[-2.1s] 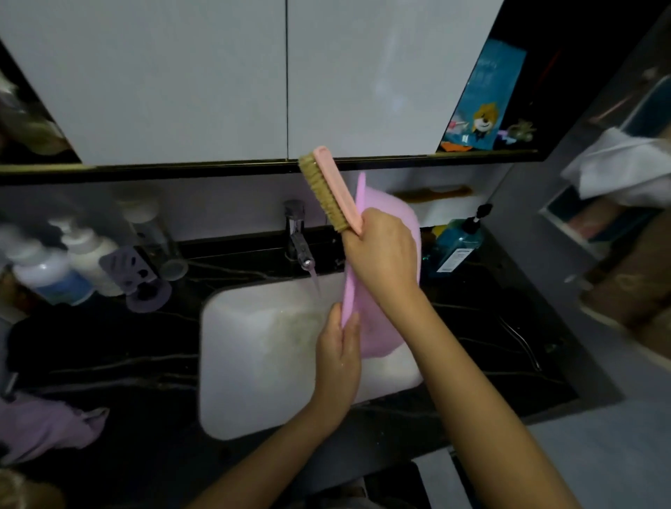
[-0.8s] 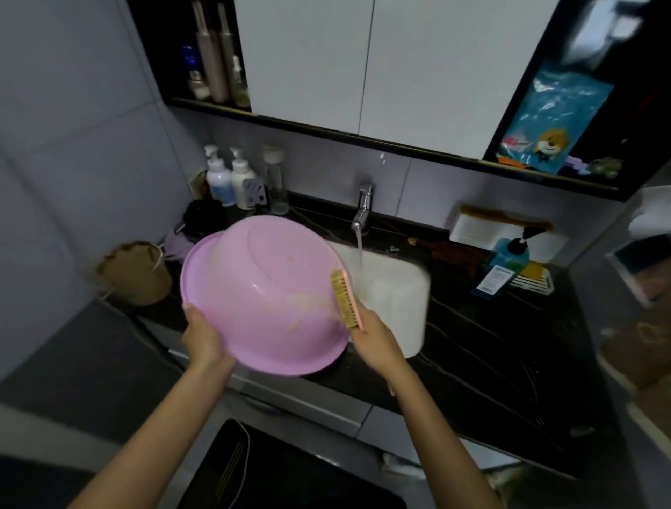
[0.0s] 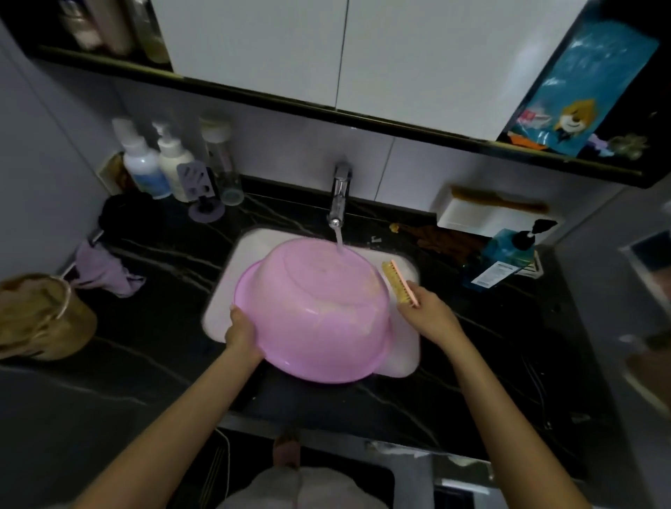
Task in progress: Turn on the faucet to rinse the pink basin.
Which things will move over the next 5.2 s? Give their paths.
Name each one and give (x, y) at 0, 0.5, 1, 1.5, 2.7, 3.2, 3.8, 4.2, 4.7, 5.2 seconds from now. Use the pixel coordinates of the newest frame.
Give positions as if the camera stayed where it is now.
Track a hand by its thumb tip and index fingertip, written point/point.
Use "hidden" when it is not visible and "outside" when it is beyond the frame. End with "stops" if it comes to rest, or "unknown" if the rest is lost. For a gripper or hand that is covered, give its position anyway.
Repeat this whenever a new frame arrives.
pink scrub brush: (414, 304) (364, 268) (351, 258) (336, 268) (357, 298) (353, 272) (338, 261) (329, 259) (329, 256) (368, 278)
left hand: (237, 303)/(252, 315) (250, 304)/(249, 322) (259, 288)/(254, 305) (253, 295)/(253, 313) (254, 295)/(252, 310) (244, 290)/(244, 304) stops
right hand: (397, 298)/(406, 280) (357, 255)/(361, 255) (343, 252)/(338, 254) (334, 266)/(325, 264) (349, 288)/(341, 300) (345, 263)/(336, 265) (331, 254)/(327, 258) (320, 254)/(318, 247) (328, 246)/(327, 258) (362, 267)/(358, 270)

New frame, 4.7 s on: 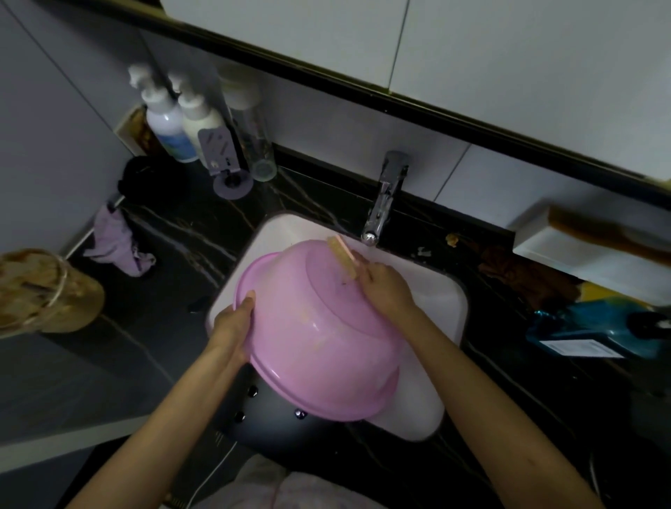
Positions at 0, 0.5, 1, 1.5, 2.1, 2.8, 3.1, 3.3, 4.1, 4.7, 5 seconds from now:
pink plastic basin: (321, 331) (319, 335) (317, 331) (303, 335) (340, 346) (328, 353) (332, 347) (336, 350) (339, 358) stops
pink scrub brush: (358, 270) (398, 309) (419, 326) (425, 357) (467, 357) (409, 368) (395, 334) (392, 335) (377, 358) (385, 348) (389, 345)
left hand: (250, 293)/(249, 303) (249, 299)/(251, 309) (243, 298)/(248, 306) (220, 324)/(227, 333) (250, 310)/(267, 317) (270, 328)/(289, 342) (266, 327)/(290, 336) (272, 339)/(299, 349) (343, 269)/(353, 257) (355, 260)/(374, 260) (328, 267)/(343, 267)
right hand: (357, 260)/(356, 269) (393, 297)/(389, 293) (417, 313)/(412, 308) (403, 333)/(415, 332) (440, 330)/(457, 308) (393, 349)/(408, 333) (384, 317)/(399, 297) (380, 316)/(391, 298) (363, 351)/(381, 316) (375, 334)/(388, 326) (379, 338)/(393, 295)

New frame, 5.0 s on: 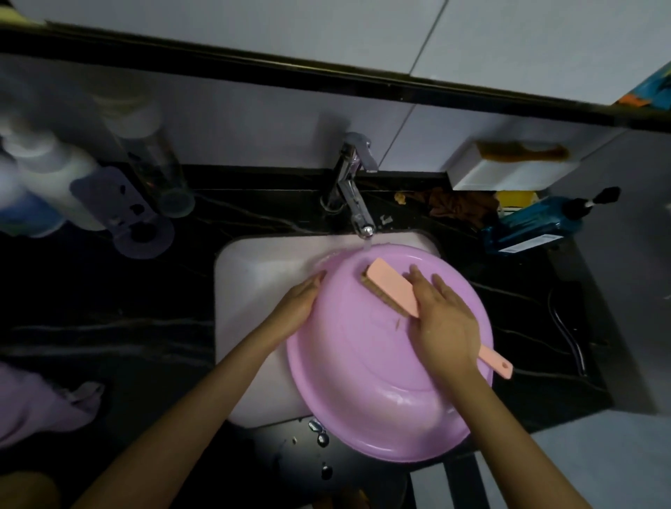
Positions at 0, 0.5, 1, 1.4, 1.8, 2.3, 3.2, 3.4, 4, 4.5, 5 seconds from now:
pink plastic basin: (389, 353) (388, 352) (388, 353) (389, 352) (391, 352) (379, 366) (420, 352) (423, 346) stops
pink scrub brush: (435, 319) (433, 317) (435, 317) (436, 315) (430, 308) (427, 322) (450, 298) (444, 291) (442, 290) (442, 291) (456, 287)
left hand: (324, 277)/(329, 268) (352, 263)/(358, 243) (369, 258)/(382, 242) (370, 266)/(386, 239) (323, 272)/(331, 264) (296, 302)/(310, 296) (343, 272)/(352, 267) (348, 262)/(353, 257) (368, 261)/(377, 249) (367, 258)/(378, 247) (374, 289)/(354, 258)
right hand: (422, 317)/(411, 274) (421, 321)/(412, 278) (420, 320)/(415, 275) (419, 321)/(417, 278) (417, 304)/(416, 273) (407, 322)/(410, 300) (432, 303)/(423, 262) (424, 304)/(420, 267) (427, 299)/(425, 263) (428, 291)/(424, 261) (449, 298)/(439, 262)

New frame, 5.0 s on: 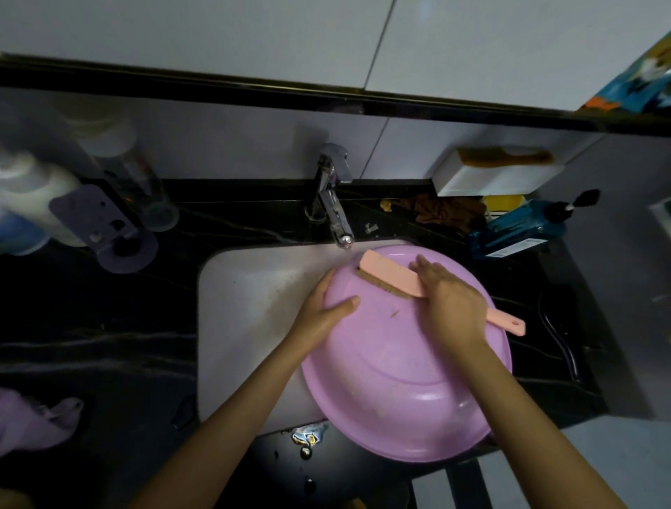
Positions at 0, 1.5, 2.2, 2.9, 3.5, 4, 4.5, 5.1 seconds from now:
pink plastic basin: (407, 353) (390, 343) (391, 340) (410, 339) (408, 339) stops
left hand: (355, 298)/(337, 266) (325, 269)/(338, 269) (288, 319)/(291, 316) (332, 270)/(342, 265) (366, 251)/(372, 241) (368, 260)/(372, 242) (307, 335)/(304, 313) (316, 276)/(331, 282)
right hand: (431, 305)/(420, 269) (419, 300)/(420, 270) (418, 292)/(421, 261) (428, 295)/(421, 259) (432, 299)/(427, 262) (427, 302)/(428, 264) (425, 297)/(430, 259) (416, 303)/(417, 268)

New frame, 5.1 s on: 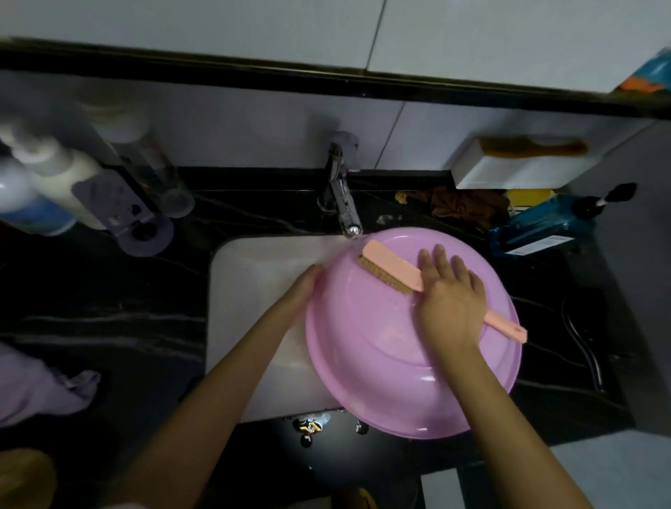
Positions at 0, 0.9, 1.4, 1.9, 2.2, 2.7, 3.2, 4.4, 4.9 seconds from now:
pink plastic basin: (413, 333) (414, 335) (413, 335) (415, 336) (414, 336) (425, 345) (418, 336) stops
pink scrub brush: (440, 292) (441, 294) (440, 295) (441, 297) (441, 296) (465, 318) (455, 310) (452, 311) (457, 314)
left hand: (326, 268)/(340, 275) (343, 265)/(358, 264) (340, 271)/(351, 263) (343, 277)/(343, 256) (340, 276)/(351, 274) (335, 317)/(343, 297) (341, 260)/(347, 253) (361, 254)/(372, 255) (322, 325)/(323, 311)
right hand: (426, 300)/(429, 264) (429, 294)/(433, 261) (428, 297)/(434, 261) (430, 296)/(435, 262) (428, 294)/(436, 263) (455, 310)/(467, 271) (451, 311)/(443, 276) (448, 306)/(452, 276) (447, 311)/(456, 278)

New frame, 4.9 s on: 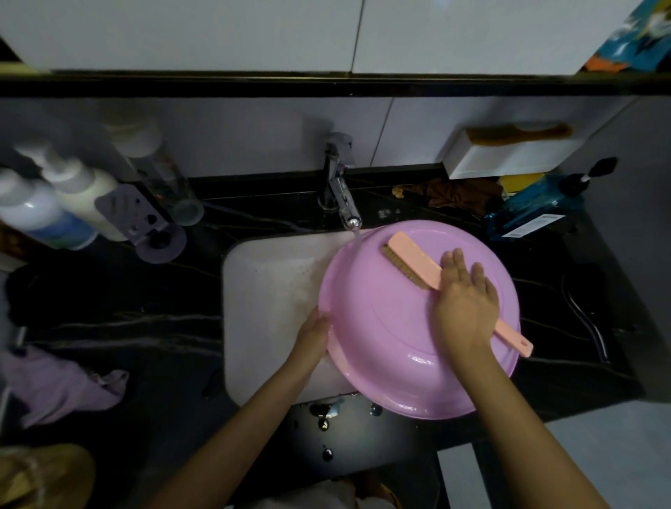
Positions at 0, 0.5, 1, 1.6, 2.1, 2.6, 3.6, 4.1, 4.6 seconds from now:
pink scrub brush: (457, 294) (453, 285) (453, 294) (452, 295) (440, 285) (451, 284) (443, 290) (441, 290) (438, 284)
left hand: (330, 316)/(331, 303) (338, 261)/(355, 273) (354, 262)/(366, 259) (356, 257)/(366, 254) (319, 314)/(325, 303) (326, 292)/(343, 292) (358, 240)/(367, 240) (355, 246)/(365, 248) (327, 322)/(314, 312)
right hand: (447, 291)/(454, 260) (443, 289)/(445, 258) (448, 286)/(453, 260) (441, 297)/(453, 265) (431, 278)/(443, 246) (434, 269)/(439, 241) (433, 300)/(436, 265) (431, 290)/(435, 267) (433, 272)/(437, 247)

